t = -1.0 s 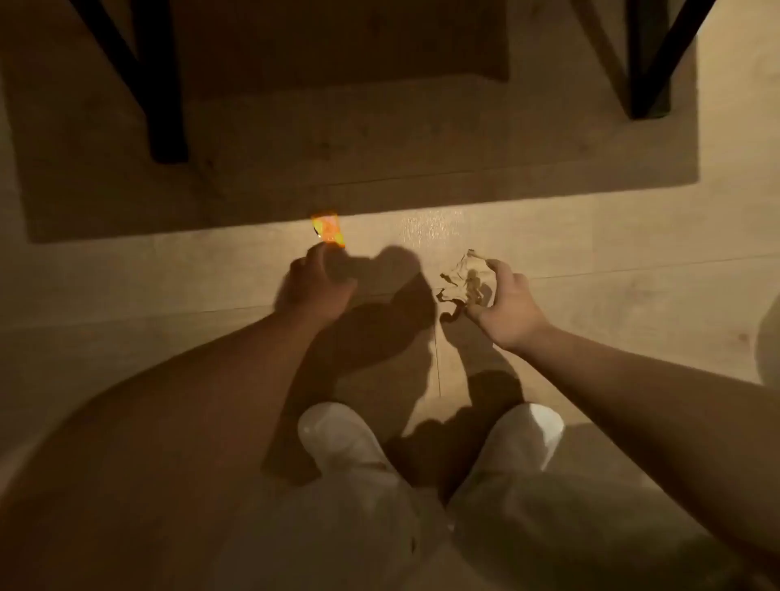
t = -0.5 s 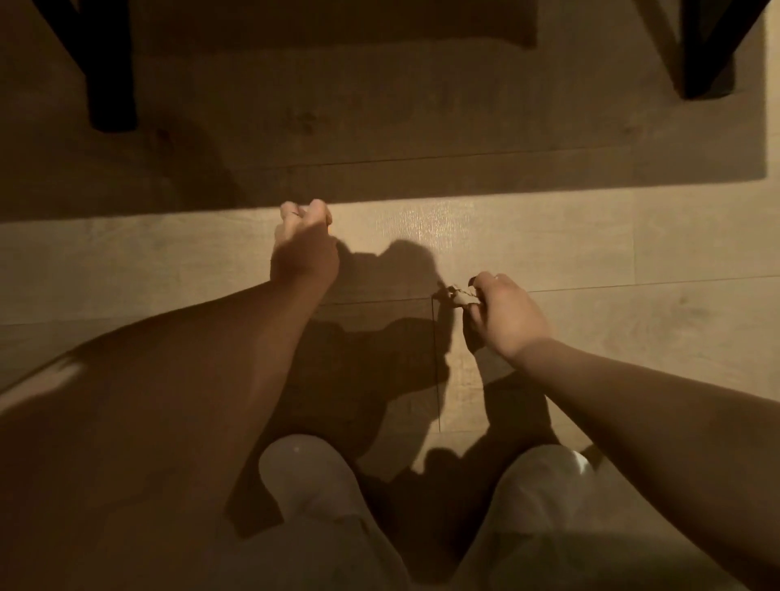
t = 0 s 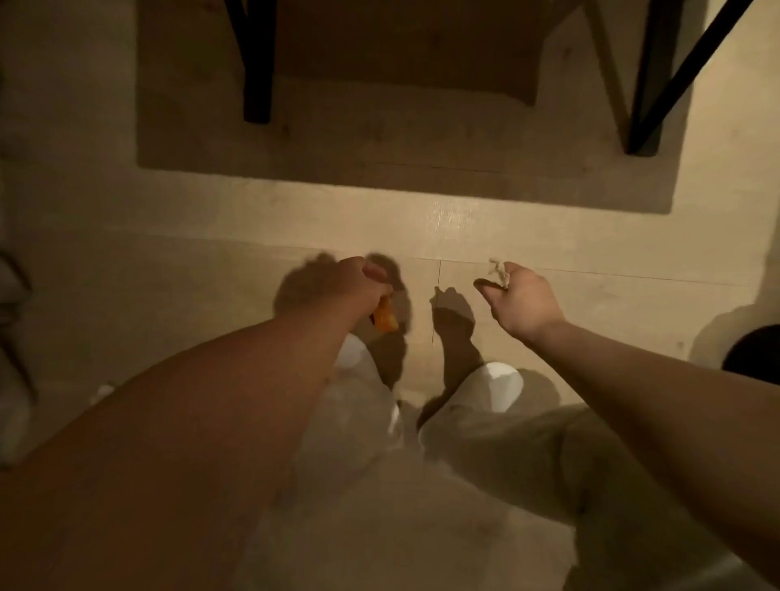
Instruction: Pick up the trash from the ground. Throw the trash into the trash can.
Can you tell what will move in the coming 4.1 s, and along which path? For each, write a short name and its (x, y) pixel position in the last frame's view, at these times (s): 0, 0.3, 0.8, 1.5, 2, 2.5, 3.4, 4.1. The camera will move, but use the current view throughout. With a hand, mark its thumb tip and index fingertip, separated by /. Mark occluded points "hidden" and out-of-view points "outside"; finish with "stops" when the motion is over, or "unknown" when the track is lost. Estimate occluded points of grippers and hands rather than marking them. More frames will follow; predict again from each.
orange-yellow snack wrapper: (384, 316) (332, 471) outside outside outside hidden hidden hidden
small crumpled tissue: (498, 272) (503, 342) outside outside outside hidden hidden hidden
thin twisted tissue: hidden hidden (130, 525) (130, 525) (130, 525) (125, 512) outside outside
bow-shaped crumpled tissue: (102, 394) (102, 394) (102, 394) (102, 394) (102, 394) (123, 408) (46, 521) outside
left hand: (399, 280)/(379, 275) (357, 421)/(352, 389) outside outside outside (111, 515)/(121, 530) outside outside
right hand: (481, 283)/(491, 288) (511, 374)/(519, 389) outside outside (12, 554)/(11, 556) (120, 463)/(112, 429) outside/(13, 560) outside

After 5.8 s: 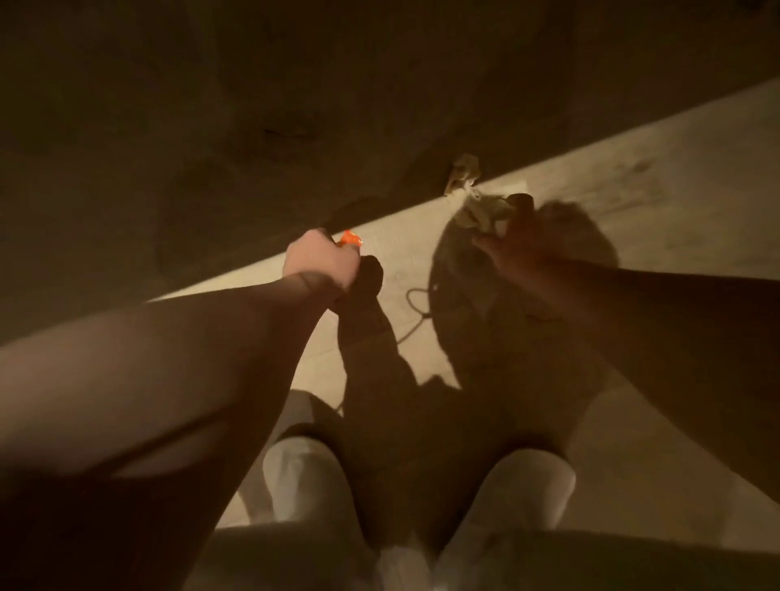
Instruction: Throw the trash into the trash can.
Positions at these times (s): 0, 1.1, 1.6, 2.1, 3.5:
small red candy wrapper: (350, 239) hidden outside hidden hidden

